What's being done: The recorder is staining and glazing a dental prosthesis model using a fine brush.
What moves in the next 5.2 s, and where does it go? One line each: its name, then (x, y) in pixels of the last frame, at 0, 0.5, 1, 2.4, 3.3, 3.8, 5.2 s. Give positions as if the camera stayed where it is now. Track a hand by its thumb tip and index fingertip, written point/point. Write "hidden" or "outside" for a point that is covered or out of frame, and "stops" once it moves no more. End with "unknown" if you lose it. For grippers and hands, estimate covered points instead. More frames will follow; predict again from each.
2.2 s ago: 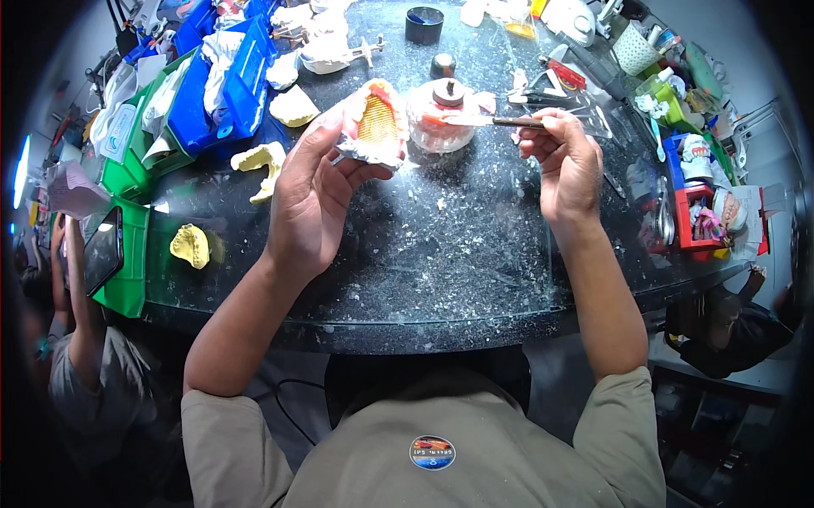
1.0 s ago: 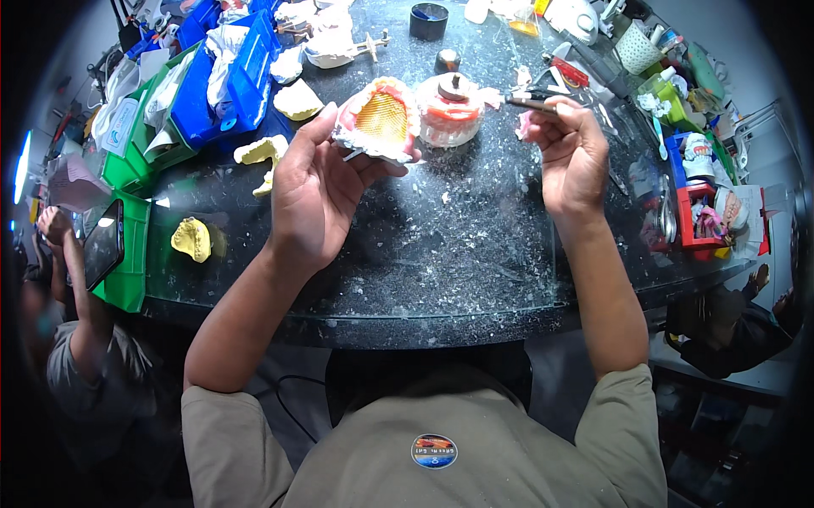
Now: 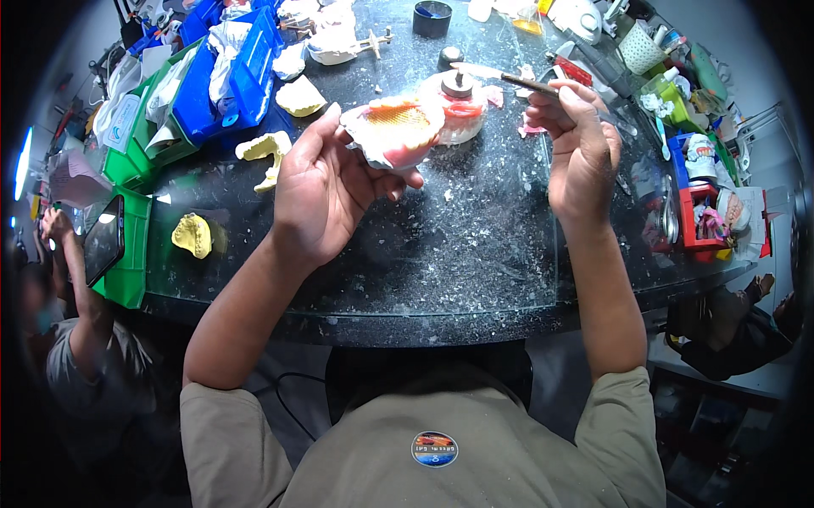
pink wax denture on plaster cast: (394, 131) (414, 134) (394, 142) (397, 149) (395, 146) (405, 157) (406, 158)
wax knife with wooden handle: (534, 86) (538, 86) (536, 86) (512, 124) (505, 166) (547, 113) (556, 90)
left hand: (329, 107)/(401, 110) (356, 124)/(410, 125) (334, 116)/(408, 127) (345, 103)/(400, 126) (342, 108)/(400, 126) (353, 110)/(402, 121) (345, 112)/(395, 115)
right hand: (572, 95)/(557, 85) (576, 95)/(560, 85) (576, 94)/(559, 85) (536, 125)/(518, 110) (500, 171)/(501, 150) (525, 131)/(510, 112) (571, 106)/(539, 84)

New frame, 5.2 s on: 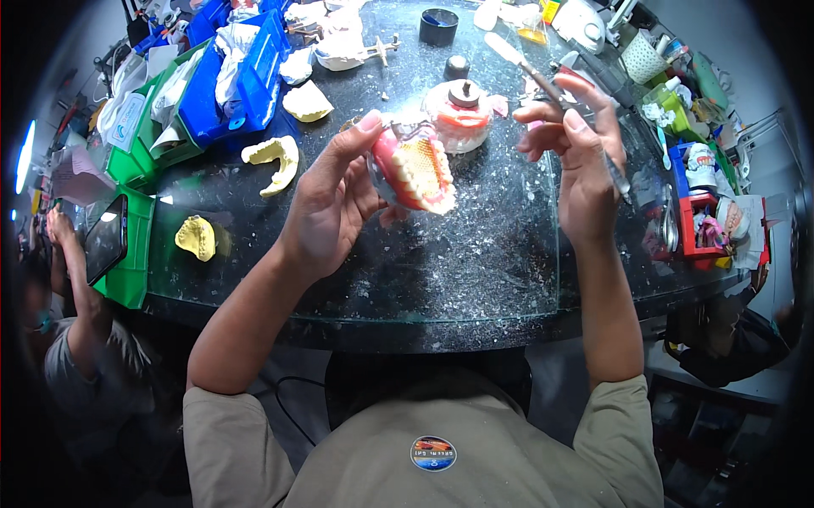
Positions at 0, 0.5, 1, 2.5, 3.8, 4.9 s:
pink wax denture on plaster cast: (412, 166) (401, 158) (398, 159) (384, 175) (401, 141) (403, 160)
wax knife with wooden handle: (560, 102) (540, 97) (546, 98) (538, 118) hidden (543, 95)
left hand: (353, 120)/(401, 124) (339, 117)/(391, 120) (335, 116)/(399, 133) (377, 135)/(408, 134) (332, 116)/(401, 124) (352, 107)/(403, 134)
right hand: (574, 117)/(543, 95) (568, 110)/(552, 89) (572, 110)/(559, 94) (577, 116)/(560, 110) unknown

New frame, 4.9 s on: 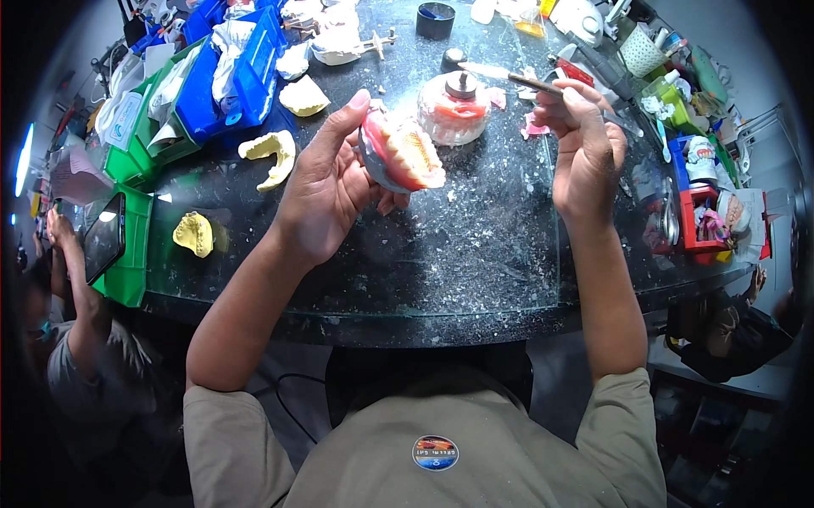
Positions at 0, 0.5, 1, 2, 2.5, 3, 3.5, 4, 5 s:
wax knife with wooden handle: (541, 86) hidden hidden (518, 120) (520, 123) (518, 129) (517, 131) (514, 134) (525, 133)

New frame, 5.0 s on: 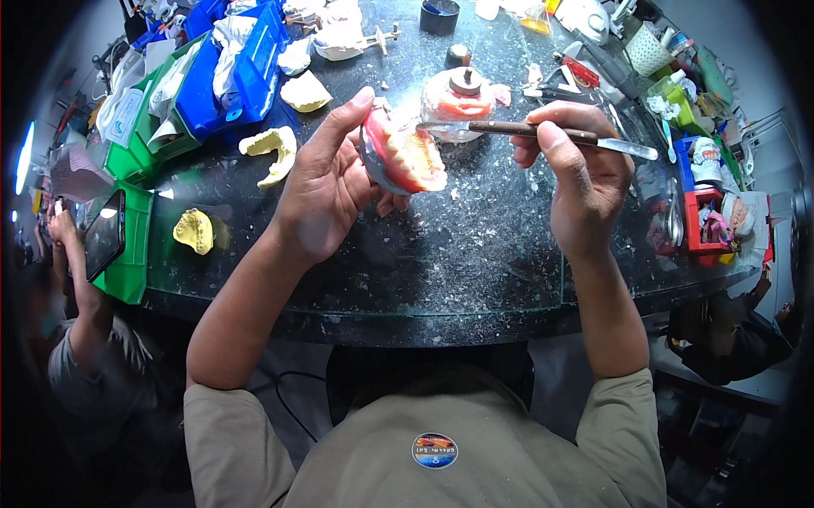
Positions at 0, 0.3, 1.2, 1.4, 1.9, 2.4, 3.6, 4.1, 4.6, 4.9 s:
wax knife with wooden handle: (530, 131) (533, 130) (537, 130) (537, 132) (540, 131) (540, 131) (539, 84) (538, 84) (537, 90) (539, 113)
right hand: (554, 129)/(537, 114) (552, 130)/(543, 116) (557, 127)/(548, 115) (560, 128)/(550, 116) (561, 126)/(553, 116) (567, 124)/(551, 117) (580, 98)/(562, 85) (579, 98)/(560, 86) (577, 100)/(561, 91) (572, 111)/(560, 108)

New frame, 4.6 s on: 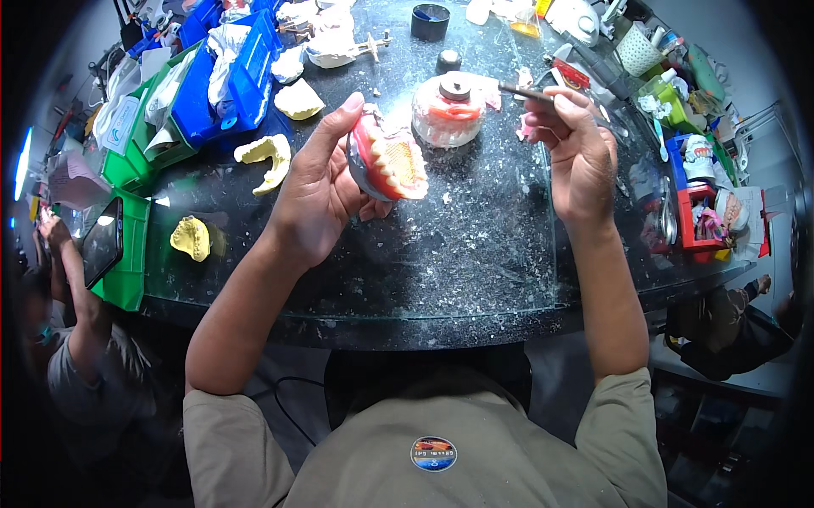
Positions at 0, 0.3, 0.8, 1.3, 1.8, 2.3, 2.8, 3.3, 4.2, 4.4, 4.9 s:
wax knife with wooden handle: (528, 94) (531, 116) (533, 117) (530, 118) (534, 117) (527, 117) (536, 119) (523, 119) (533, 88) stops
right hand: (568, 102)/(552, 94) (563, 114)/(551, 111) (562, 114)/(552, 113) (558, 115)/(549, 114) (562, 114)/(553, 113) (557, 117)/(547, 115) (557, 115)/(548, 112) (555, 119)/(541, 115) (569, 102)/(553, 89) stops

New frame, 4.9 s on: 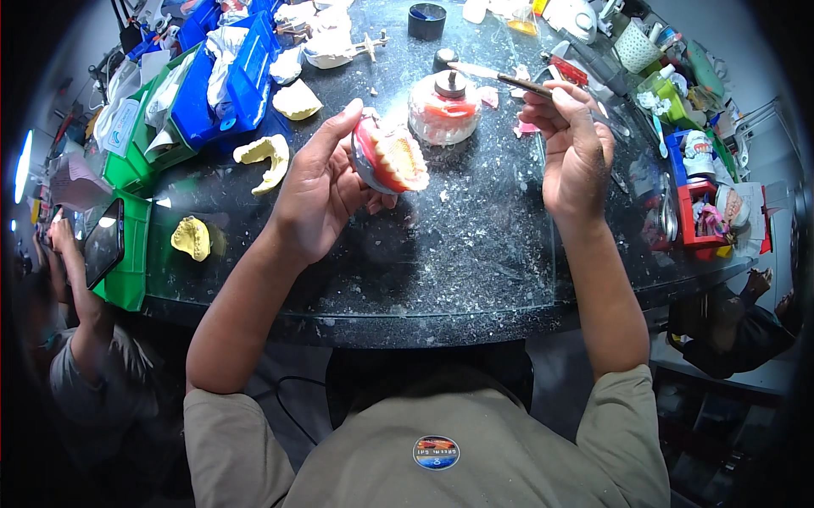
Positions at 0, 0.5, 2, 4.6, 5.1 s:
wax knife with wooden handle: (528, 85) (529, 85) (497, 124) (524, 86) (527, 86)
right hand: (566, 98)/(547, 85) (567, 99)/(549, 86) (523, 126)/(508, 114) (561, 101)/(543, 85) (563, 100)/(544, 85)

